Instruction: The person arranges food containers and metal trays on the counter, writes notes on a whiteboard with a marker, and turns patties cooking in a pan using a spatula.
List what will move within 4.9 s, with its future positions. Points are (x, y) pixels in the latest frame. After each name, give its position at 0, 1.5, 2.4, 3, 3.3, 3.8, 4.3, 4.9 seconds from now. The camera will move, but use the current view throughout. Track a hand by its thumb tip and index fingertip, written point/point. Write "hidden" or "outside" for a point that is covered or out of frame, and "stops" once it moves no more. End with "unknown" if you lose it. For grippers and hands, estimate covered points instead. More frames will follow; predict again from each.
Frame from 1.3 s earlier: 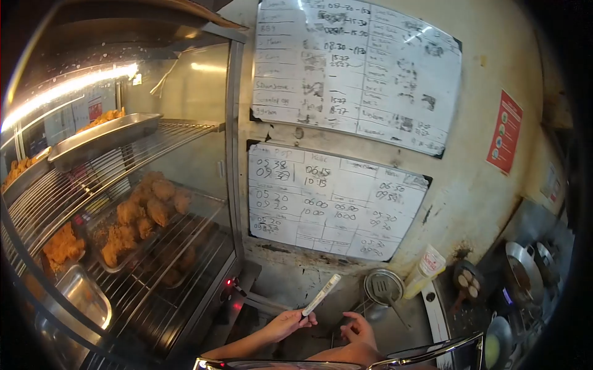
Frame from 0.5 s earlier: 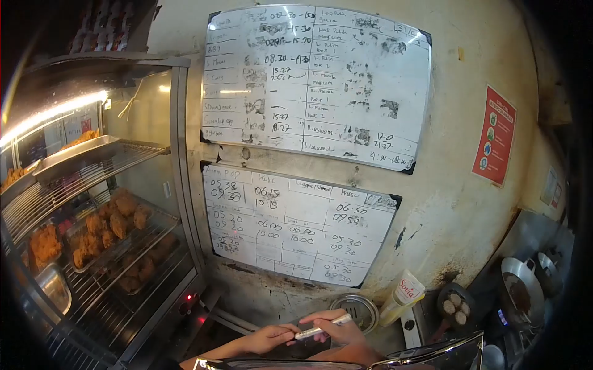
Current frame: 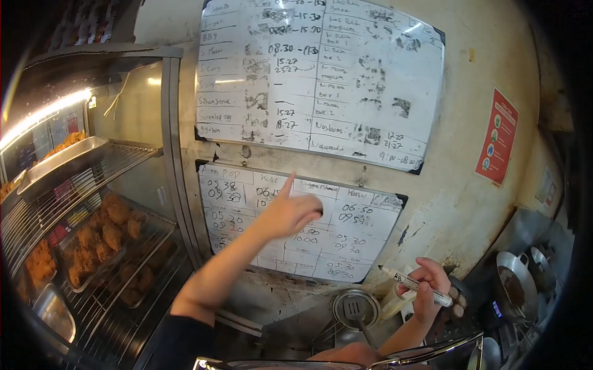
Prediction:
white whiteboard marker: (417, 286) (430, 144) (385, 131) (372, 130) (374, 133) (373, 132) (384, 133) (355, 139)
black marker cap: (320, 212) (296, 154) stops
left hand: (318, 216)/(316, 210) (295, 155)/(292, 157) stops
right hand: (424, 283)/(419, 259) (421, 131)/(421, 125) (375, 118)/(374, 112) (362, 117)/(363, 113) (360, 120)/(361, 116) (364, 119)/(364, 115) (375, 119)/(374, 114) (330, 145)/(356, 119)

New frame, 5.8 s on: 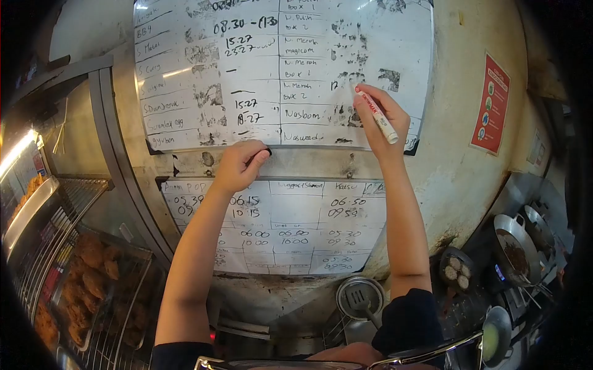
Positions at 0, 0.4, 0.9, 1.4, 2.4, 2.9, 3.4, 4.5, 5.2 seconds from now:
white whiteboard marker: (376, 114) (379, 111) (378, 113) (378, 116) (380, 115) (365, 122) (423, 160) (415, 226) (381, 256)
right hand: (363, 98)/(362, 92) (362, 94)/(362, 89) (360, 98)/(362, 92) (359, 98)/(362, 93) (366, 97)/(368, 92) (350, 104)/(352, 99) (411, 137)/(407, 129) (425, 209)/(430, 217) (390, 241)/(398, 249)

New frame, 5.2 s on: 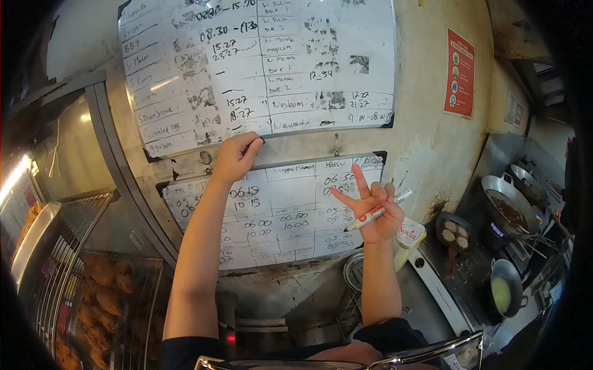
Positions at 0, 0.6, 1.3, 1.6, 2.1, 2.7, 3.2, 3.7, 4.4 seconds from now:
white whiteboard marker: (379, 212) (339, 109) (341, 112) (347, 111) (354, 103) (421, 245) (418, 253) (424, 212) (366, 5)
right hand: (384, 197)/(392, 203) (325, 95)/(326, 90) (331, 96)/(329, 92) (336, 95)/(334, 91) (344, 88)/(342, 84) (431, 242)/(418, 231) (421, 239)/(407, 231) (424, 193)/(414, 186) outside

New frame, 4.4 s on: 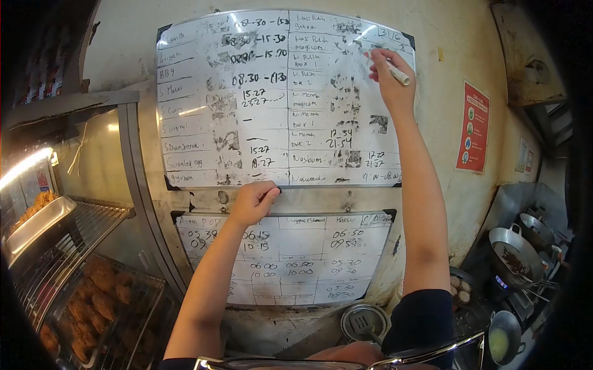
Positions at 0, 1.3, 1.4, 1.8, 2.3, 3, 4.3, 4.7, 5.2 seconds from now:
white whiteboard marker: (389, 67) (397, 68) (404, 71) (439, 95) (419, 85) (370, 65) (364, 61) (361, 62) (369, 66)
right hand: (372, 56)/(373, 54) (381, 59)/(379, 55) (389, 62)/(388, 58) (432, 84)/(429, 83) (409, 74)/(407, 72) (357, 58)/(356, 55) (349, 56)/(348, 56) (347, 57)/(345, 57) (352, 58)/(353, 60)

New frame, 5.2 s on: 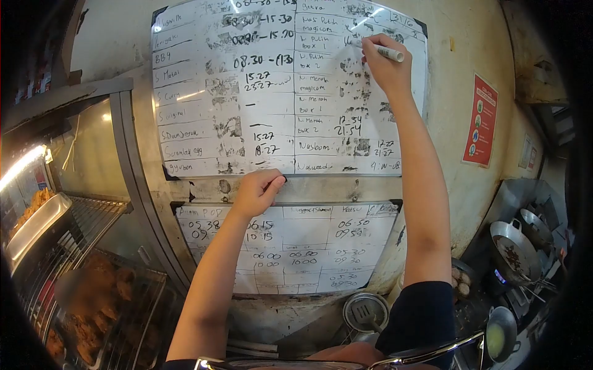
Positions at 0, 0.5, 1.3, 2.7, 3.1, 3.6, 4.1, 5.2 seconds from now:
white whiteboard marker: (383, 51) (389, 51) (396, 59) (433, 109) (383, 63) (378, 61) (386, 64) (390, 316)
black marker cap: (284, 179) (284, 178) (284, 178) (284, 177) (285, 177) (285, 179) (285, 178) (289, 227)
left hand: (281, 177)/(275, 191) (282, 179)/(276, 190) (283, 179)/(277, 189) (282, 176)/(278, 189) (281, 176)/(275, 191) (283, 178)/(277, 190) (282, 177)/(275, 190) (291, 236)/(286, 232)
right hand: (365, 42)/(365, 44) (374, 42)/(372, 44) (378, 47)/(374, 49) (437, 76)/(418, 78) (371, 51)/(367, 51) (368, 51)/(364, 51) (374, 53)/(370, 55) (399, 316)/(389, 294)

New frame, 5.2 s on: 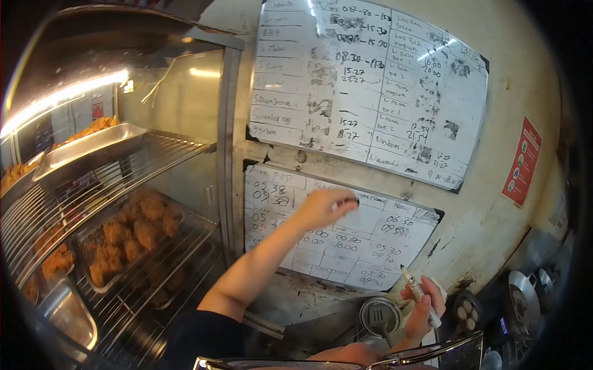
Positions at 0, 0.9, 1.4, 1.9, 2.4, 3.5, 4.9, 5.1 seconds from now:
white whiteboard marker: (421, 298) (320, 356) (292, 348) (242, 326) (241, 313) hidden hidden hidden
black marker cap: (356, 201) (276, 339) (271, 358) (225, 320) (234, 303) hidden hidden hidden
slotted spatula: (383, 326) (383, 326) (383, 326) (383, 326) (383, 326) (408, 336) (461, 349) (460, 348)
left hand: (356, 207)/(351, 205) (278, 350)/(274, 336) (272, 360)/(271, 363) (227, 367)/(223, 359) (255, 362)/(255, 357) outside (425, 328)/(425, 330) (425, 329)/(425, 330)
right hand: (430, 296)/(423, 279) (310, 354)/(302, 347) (282, 348)/(279, 349) (252, 330)/(253, 329) (243, 324)/(247, 316) (408, 360)/(403, 360) outside outside

